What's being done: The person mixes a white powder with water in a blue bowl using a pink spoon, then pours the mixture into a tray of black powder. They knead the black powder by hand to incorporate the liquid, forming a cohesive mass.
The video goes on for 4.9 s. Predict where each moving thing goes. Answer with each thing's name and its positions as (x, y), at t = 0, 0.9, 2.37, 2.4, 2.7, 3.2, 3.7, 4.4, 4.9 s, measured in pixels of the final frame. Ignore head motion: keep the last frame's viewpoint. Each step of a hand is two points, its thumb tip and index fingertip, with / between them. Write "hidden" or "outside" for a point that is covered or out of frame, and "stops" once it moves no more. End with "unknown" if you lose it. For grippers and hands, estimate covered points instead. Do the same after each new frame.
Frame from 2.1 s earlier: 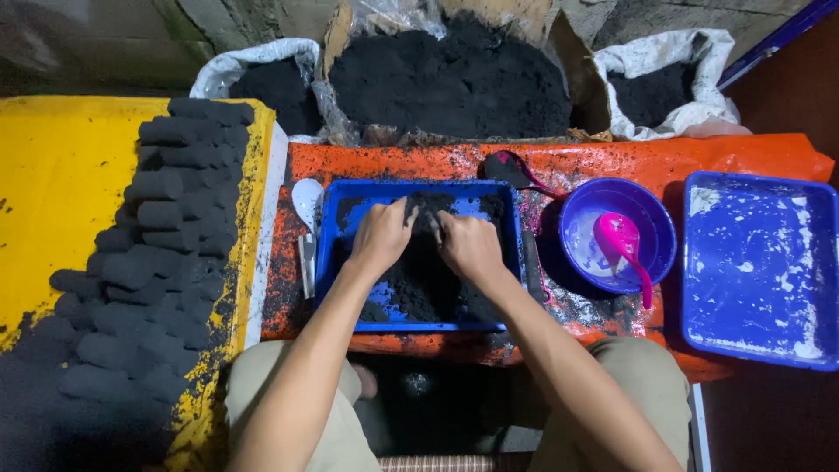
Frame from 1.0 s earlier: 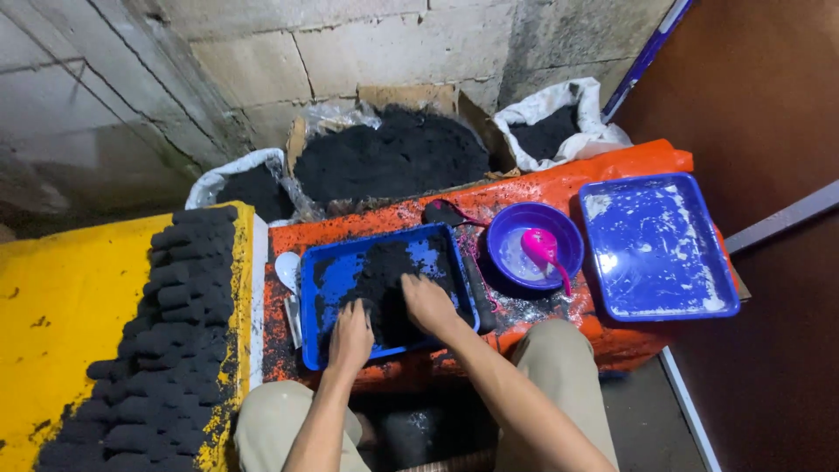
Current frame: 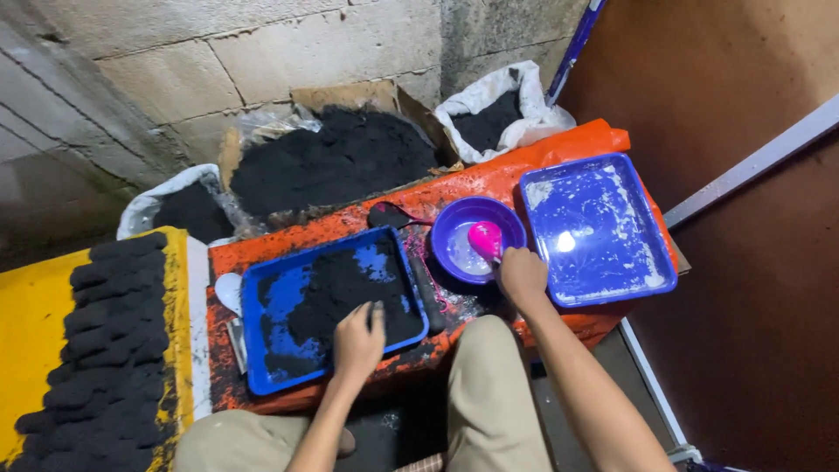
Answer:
bright pink spoon: (489, 244) (579, 190) (561, 196) (557, 191) (537, 204) (543, 204) (542, 208) (550, 226) (603, 180)
left hand: (378, 307)/(373, 302) (549, 272)/(528, 247) (548, 278)/(526, 255) (546, 274)/(525, 254) (549, 282)/(531, 264) (548, 287)/(532, 270) (546, 281)/(534, 269) (546, 280)/(545, 274) (550, 278)/(550, 272)
right hand: (511, 264)/(512, 262) (604, 205)/(607, 195) (584, 209)/(572, 189) (583, 201)/(569, 189) (560, 214)/(545, 203) (558, 218)/(548, 208) (565, 217)/(553, 208) (590, 238)/(556, 217) (614, 170)/(633, 193)

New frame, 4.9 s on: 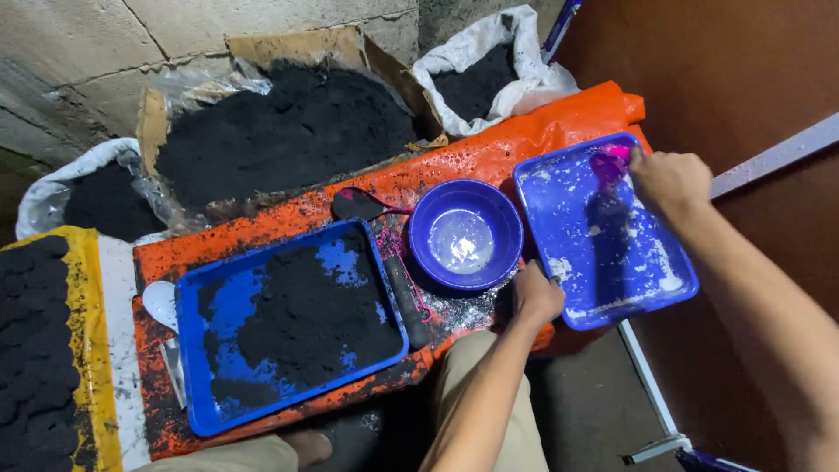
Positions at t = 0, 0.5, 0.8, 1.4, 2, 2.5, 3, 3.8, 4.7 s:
bright pink spoon: (615, 157) (658, 246) (638, 210) (669, 258) (613, 298) (609, 296) (572, 250) (639, 275) (598, 303)
right hand: (636, 149)/(654, 177) (687, 254)/(686, 253) (667, 225)/(661, 208) (691, 285)/(693, 292) (656, 321)/(635, 293) (633, 293)/(633, 286) (611, 257)/(588, 238) (676, 265)/(652, 256) (622, 300)/(618, 301)

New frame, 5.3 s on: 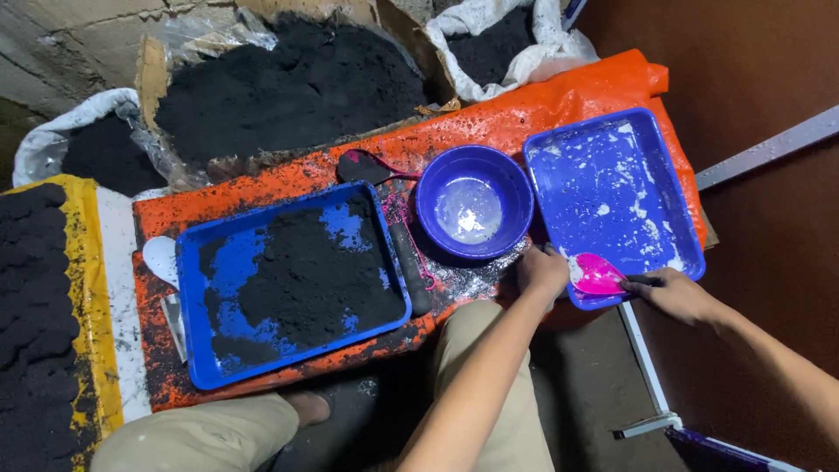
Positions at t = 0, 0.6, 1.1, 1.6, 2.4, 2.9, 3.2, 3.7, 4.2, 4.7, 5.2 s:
bright pink spoon: (602, 277) (594, 262) (574, 220) (546, 182) (579, 180) (519, 201) (596, 224) (621, 280) (620, 285) (616, 294) (621, 288)
blue tray with white powder residue: (613, 207) (616, 208) (620, 212) (617, 211) (617, 211) (613, 211) (608, 212) (627, 211) (643, 208) (641, 216) (629, 210)
left hand: (548, 246)/(552, 257) (555, 258)/(553, 252) (563, 270)/(562, 259) (563, 271)/(553, 261) (559, 259)/(553, 256) (561, 266)/(553, 257) (562, 268)/(560, 257) (569, 271)/(572, 258) (575, 271)/(584, 257) (581, 269)/(584, 261) (574, 263)/(575, 256)
right hand: (622, 280)/(623, 281) (617, 285)/(616, 286) (593, 231)/(597, 240) (557, 193)/(567, 203) (592, 200)/(593, 209) (566, 222)/(541, 200) (625, 224)/(611, 213) (681, 276)/(639, 263) (662, 272)/(665, 280) (647, 293)/(641, 292) (647, 289)/(650, 304)

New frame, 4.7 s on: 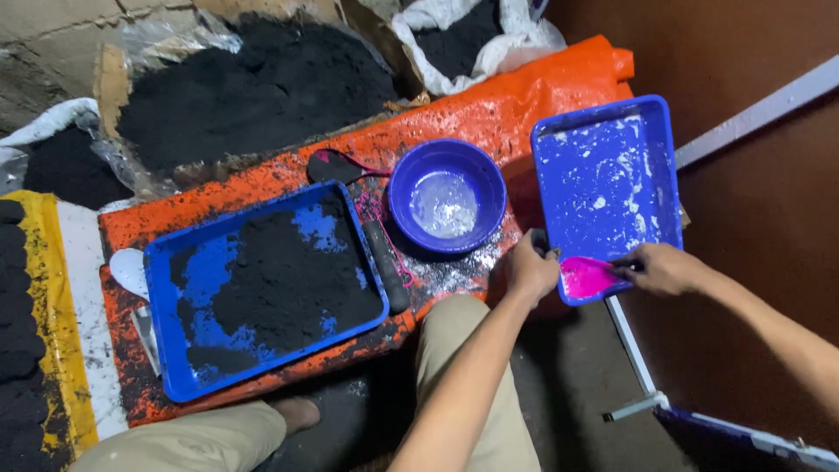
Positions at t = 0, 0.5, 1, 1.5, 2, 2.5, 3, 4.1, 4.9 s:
bright pink spoon: (591, 277) (595, 270) (486, 193) (487, 202) (445, 204) (275, 250) (278, 227) (433, 223) (322, 257)
round blue bowl: (446, 197) (446, 197) (446, 197) (443, 194) (420, 202) (249, 242) (252, 251) (221, 241) (170, 231)
blue tray with white powder residue: (608, 197) (597, 192) (592, 182) (589, 190) stops
left hand: (552, 253)/(555, 245) (546, 248)/(547, 241) (530, 248)/(528, 246) (403, 225)/(383, 220) (374, 229)/(357, 206) (172, 309)/(167, 303) (179, 293)/(173, 290) (153, 295)/(157, 299) (101, 297)/(101, 295)
right hand: (620, 273)/(615, 272) (619, 269)/(623, 284) (516, 215)/(503, 192) (503, 221)/(509, 204) (472, 241)/(470, 212) (324, 286)/(305, 260) (325, 266)/(308, 242) (462, 245)/(466, 234) (360, 282)/(351, 270)

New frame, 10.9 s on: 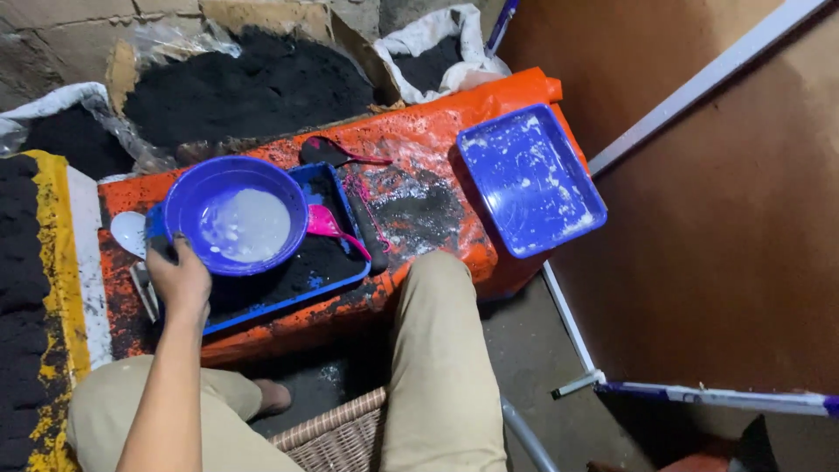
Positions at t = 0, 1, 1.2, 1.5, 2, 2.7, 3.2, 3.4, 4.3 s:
bright pink spoon: (328, 226) (328, 226) (328, 226) (320, 220) (318, 199) (250, 213) (280, 213) (260, 209) (255, 257)
round blue bowl: (236, 215) (210, 216) (202, 210) (193, 214) (194, 219) (231, 225) (222, 216) (233, 218) (230, 218)
left hand: (176, 235)/(164, 227) (150, 225)/(144, 223) (134, 222)/(131, 222) (134, 216)/(131, 217) (132, 212)/(132, 220) (174, 215)/(160, 210) (157, 211)/(155, 212) stops

